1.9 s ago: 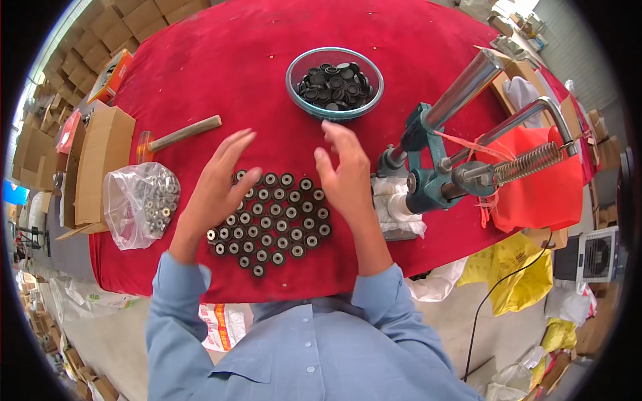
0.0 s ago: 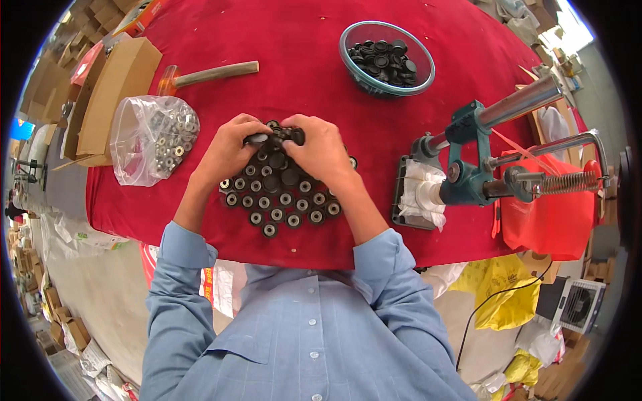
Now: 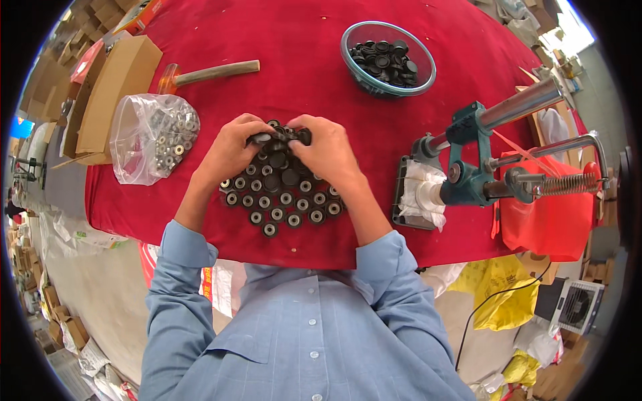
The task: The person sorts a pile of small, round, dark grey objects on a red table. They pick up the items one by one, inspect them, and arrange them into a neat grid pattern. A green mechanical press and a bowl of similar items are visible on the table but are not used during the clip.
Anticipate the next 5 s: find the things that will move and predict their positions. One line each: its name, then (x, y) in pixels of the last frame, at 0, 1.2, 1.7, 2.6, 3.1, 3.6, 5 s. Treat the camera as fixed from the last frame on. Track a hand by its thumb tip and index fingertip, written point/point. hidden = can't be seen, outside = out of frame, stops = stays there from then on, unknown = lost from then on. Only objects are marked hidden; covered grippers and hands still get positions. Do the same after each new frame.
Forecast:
handful of black caps: (286, 137) (272, 155) (291, 161) (264, 161) stops
handful of black caps: hidden hidden hidden (377, 55) (391, 55) (283, 175) (288, 205)
round dark grey cap: hidden hidden hidden hidden (235, 167) (230, 206) (233, 197)
left hand: (259, 147)/(272, 131) (243, 146)/(241, 135) (278, 167)/(281, 146) (256, 183)/(254, 153) (234, 180)/(236, 168) (234, 209)/(231, 196) (237, 207)/(234, 200)
right hand: (291, 143)/(292, 123) (298, 158)/(299, 144) (375, 70)/(381, 56) (366, 67)/(373, 54) (380, 50)/(386, 46) (268, 176)/(267, 166) (371, 74)/(375, 62)

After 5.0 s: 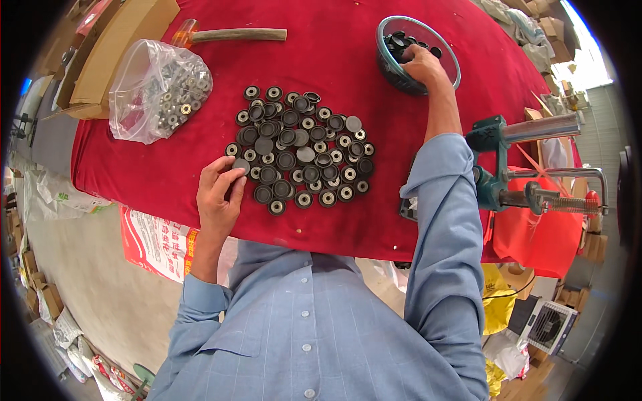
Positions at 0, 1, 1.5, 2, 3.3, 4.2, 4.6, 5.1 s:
round dark grey cap: hidden (264, 196) (271, 205) (266, 206) (278, 208) stops
round dark grey cap: hidden (391, 192) (382, 210) (379, 216) (378, 200) (360, 185) stops
left hand: (242, 178)/(240, 170) (267, 203)/(261, 184) (272, 213)/(265, 197) (265, 208)/(259, 194) (276, 215)/(275, 202) (279, 222)/(277, 206) (276, 222)/(281, 206) (272, 223)/(282, 207)
right hand: (397, 68)/(402, 56) (373, 184)/(379, 168) (376, 217)/(382, 199) (368, 222)/(379, 203) (375, 201)/(381, 190) (364, 202)/(361, 186) (366, 210)/(362, 188) (363, 208)/(361, 184)

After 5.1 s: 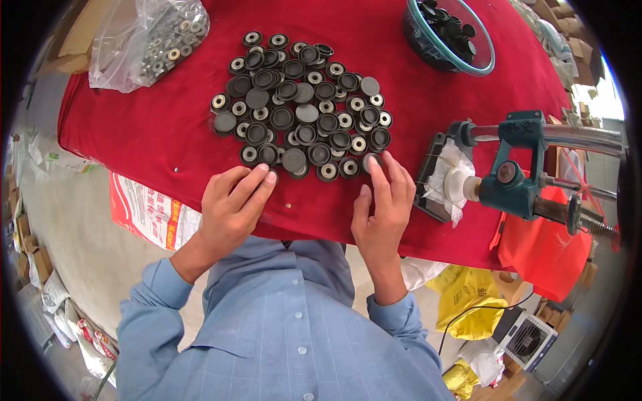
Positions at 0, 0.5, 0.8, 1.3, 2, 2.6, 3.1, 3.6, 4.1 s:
round dark grey cap: (294, 160) (295, 162) (363, 170) (330, 168) (327, 170) hidden hidden (326, 175) (326, 175)
round dark grey cap: (268, 154) (268, 154) (268, 153) (264, 155) (241, 151) (251, 151) stops
round dark grey cap: hidden hidden (321, 152) (321, 152) (321, 152) (317, 151) (302, 160) (297, 167) (291, 169)
left hand: (258, 193)/(272, 174) (259, 197)/(271, 174) (261, 172)/(267, 144) (266, 165)/(275, 142) (238, 165)/(239, 155) (245, 168)/(253, 155) (248, 162)/(255, 151) (247, 150)/(245, 132) (260, 130)/(255, 109)
right hand: (368, 187)/(370, 159) (297, 175)/(297, 159) (353, 180)/(364, 165) (326, 182)/(327, 166) (328, 197)/(326, 170) (312, 162)/(319, 140) (307, 166)/(307, 154) (299, 193)/(298, 171) (290, 195)/(288, 169)

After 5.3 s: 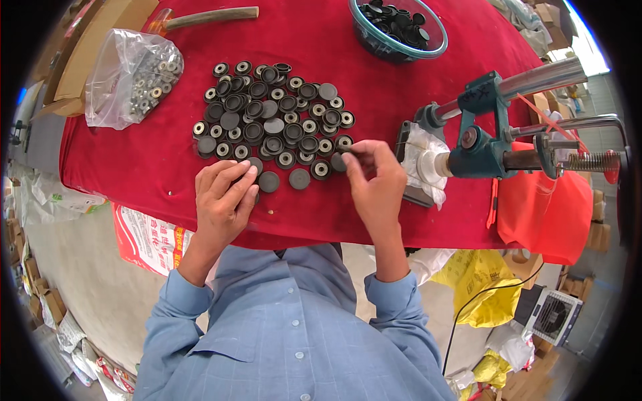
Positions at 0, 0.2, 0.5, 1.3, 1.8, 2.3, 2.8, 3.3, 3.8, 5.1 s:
round dark grey cap: (345, 149) (323, 165) (322, 164) (322, 173) (321, 174) hidden hidden hidden hidden hidden
round dark grey cap: hidden hidden hidden (310, 145) (319, 144) (308, 148) (310, 155) (309, 157) hidden (309, 159)
round dark grey cap: hidden hidden hidden hidden hidden hidden (294, 133) (294, 133) (293, 133) (324, 143)
left hand: (254, 187)/(256, 171) (256, 195)/(259, 177) (255, 195)/(259, 177) (256, 195)/(260, 177) (258, 196)/(260, 176) (260, 196)/(262, 175) (258, 196)/(260, 177) (271, 162)/(276, 144) (267, 156)/(267, 145) (282, 198)/(289, 168)
right hand: (346, 158)/(354, 148) (326, 173)/(328, 161) (325, 177)/(324, 165) (326, 175)/(328, 154) (316, 152)/(324, 139) (315, 159)/(310, 149) (319, 177)/(310, 159) (311, 183)/(309, 163) (292, 142)/(299, 125) (328, 151)/(324, 141)

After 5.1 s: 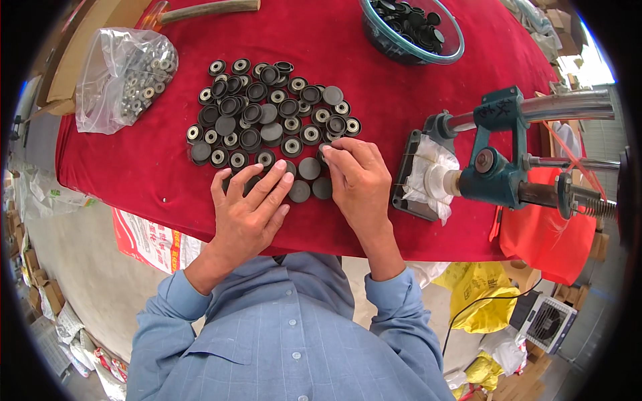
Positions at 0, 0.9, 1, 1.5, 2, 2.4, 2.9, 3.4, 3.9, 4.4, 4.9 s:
round dark grey cap: (336, 124) (338, 124) (340, 125) (355, 142) (351, 150) stops
round dark grey cap: hidden hidden hidden hidden hidden (251, 138) (251, 138) (253, 139) (271, 148) (267, 154) (268, 162)
right hand: (330, 159)/(326, 148) (342, 130)/(349, 118) (339, 128)/(348, 117) (358, 152)/(359, 141) (363, 176)/(351, 154) (363, 174)/(353, 154) (358, 166)/(348, 144) (255, 148)/(260, 131) (280, 154)/(279, 142) (278, 166)/(271, 154) (277, 186)/(272, 167)

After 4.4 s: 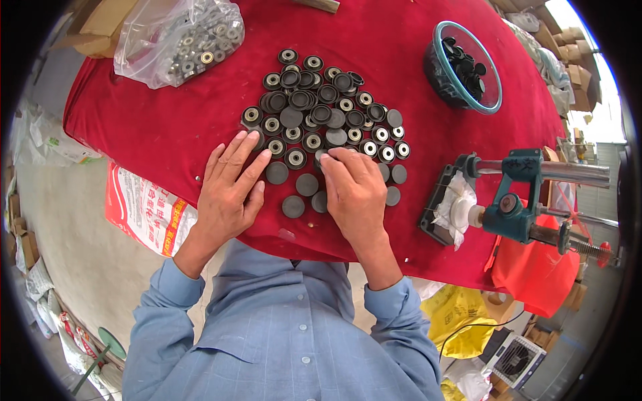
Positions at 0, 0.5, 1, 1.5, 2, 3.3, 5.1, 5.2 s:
round dark grey cap: hidden (289, 119) (290, 113) (268, 126) (273, 145) (279, 149) stops
round dark grey cap: hidden hidden hidden (335, 138) (335, 138) (298, 153) (301, 165) (301, 164)
left hand: (256, 183)/(267, 151) (258, 166)/(271, 138) (288, 127)/(290, 109) (260, 133)/(261, 110) (267, 159)/(273, 143) (257, 170)/(276, 146) (262, 190)/(298, 168) (262, 191)/(298, 168)
right hand: (328, 171)/(326, 159) (322, 190)/(322, 170) (319, 190)/(319, 167) (325, 191)/(319, 167) (359, 171)/(356, 148) (306, 166)/(303, 155) (370, 151)/(373, 138) (370, 157)/(370, 145)

